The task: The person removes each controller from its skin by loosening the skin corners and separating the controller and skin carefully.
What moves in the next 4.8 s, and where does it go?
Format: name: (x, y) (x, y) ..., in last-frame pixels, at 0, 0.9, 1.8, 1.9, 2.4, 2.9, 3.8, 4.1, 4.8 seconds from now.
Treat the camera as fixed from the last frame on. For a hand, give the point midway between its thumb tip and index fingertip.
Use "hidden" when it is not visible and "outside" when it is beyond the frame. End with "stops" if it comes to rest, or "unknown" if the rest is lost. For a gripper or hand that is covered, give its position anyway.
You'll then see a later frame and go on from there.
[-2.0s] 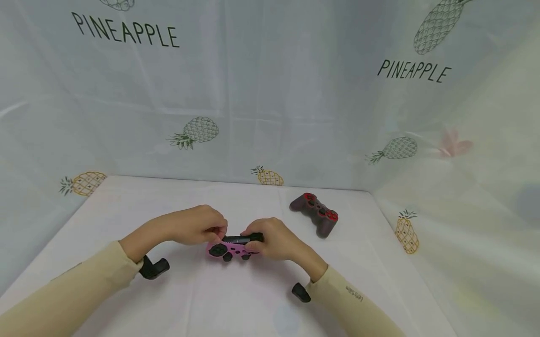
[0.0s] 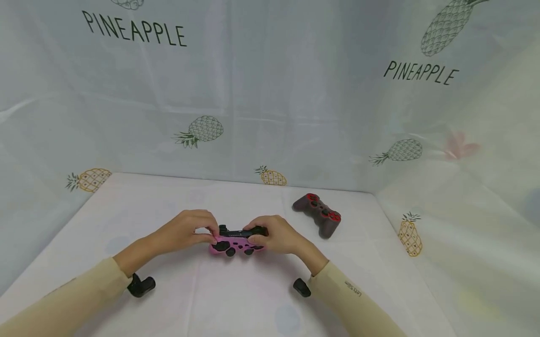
left hand: (214, 245) (205, 253) (205, 258) (206, 258) (208, 250) (215, 238) (230, 230) (233, 233) (228, 237)
right hand: (246, 239) (246, 239) (246, 238) (246, 237) (245, 234) (247, 230) (254, 225) (256, 225) (250, 241)

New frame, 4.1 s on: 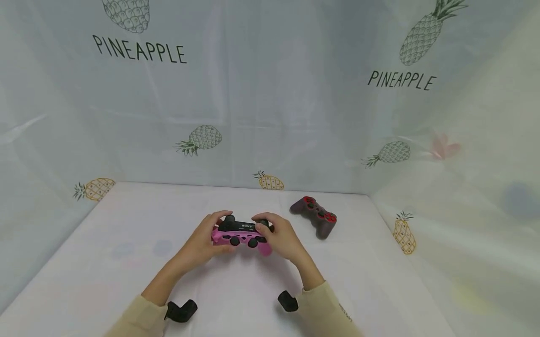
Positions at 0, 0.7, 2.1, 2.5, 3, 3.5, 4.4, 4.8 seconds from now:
black game controller: (244, 228) (239, 232) (238, 239) stops
pink silicone controller skin: (243, 239) (239, 242) (237, 248) stops
left hand: (233, 233) (228, 237) (229, 244) stops
right hand: (254, 226) (249, 240) (248, 246) (248, 245) (249, 246) (251, 252) (249, 247) (243, 248)

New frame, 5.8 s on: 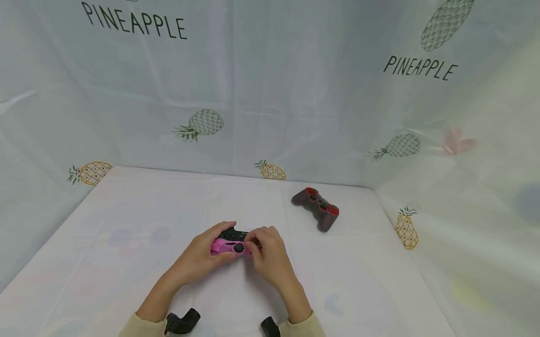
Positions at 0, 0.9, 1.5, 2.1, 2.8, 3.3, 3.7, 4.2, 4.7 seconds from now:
black game controller: (241, 238) (239, 232) (239, 231) (232, 226) (234, 230) (236, 232) (237, 231) (237, 235) (239, 237)
left hand: (235, 242) (227, 233) (229, 234) (221, 230) (224, 238) (221, 244) (218, 245) (216, 253) (217, 259)
right hand: (245, 247) (239, 251) (241, 246) (254, 234) (255, 244) (257, 247) (258, 249) (258, 255) (261, 258)

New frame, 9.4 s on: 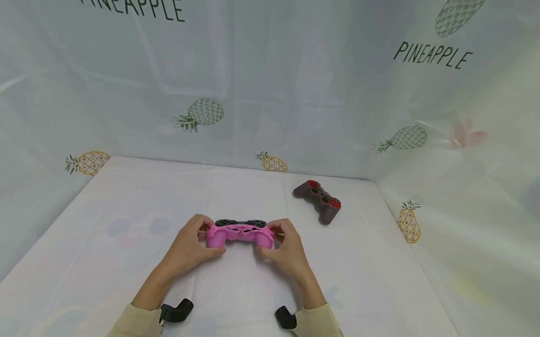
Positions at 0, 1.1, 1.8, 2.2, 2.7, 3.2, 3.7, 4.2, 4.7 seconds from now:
pink silicone controller skin: (240, 233) (240, 239) (241, 238) (241, 236) (241, 236) (239, 238) (239, 239) (238, 245) (238, 240)

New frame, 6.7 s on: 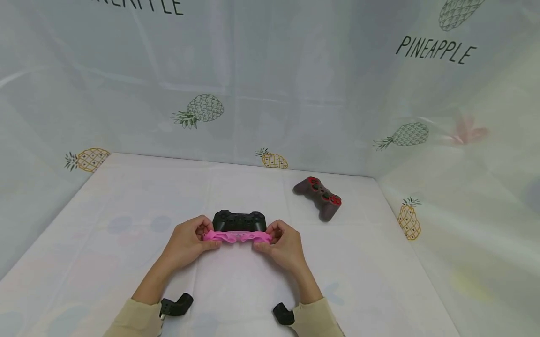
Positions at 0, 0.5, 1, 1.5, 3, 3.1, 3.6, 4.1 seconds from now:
left hand: (215, 242) (218, 245) (221, 246) (222, 250) (220, 231) (215, 227) (215, 232) (219, 234)

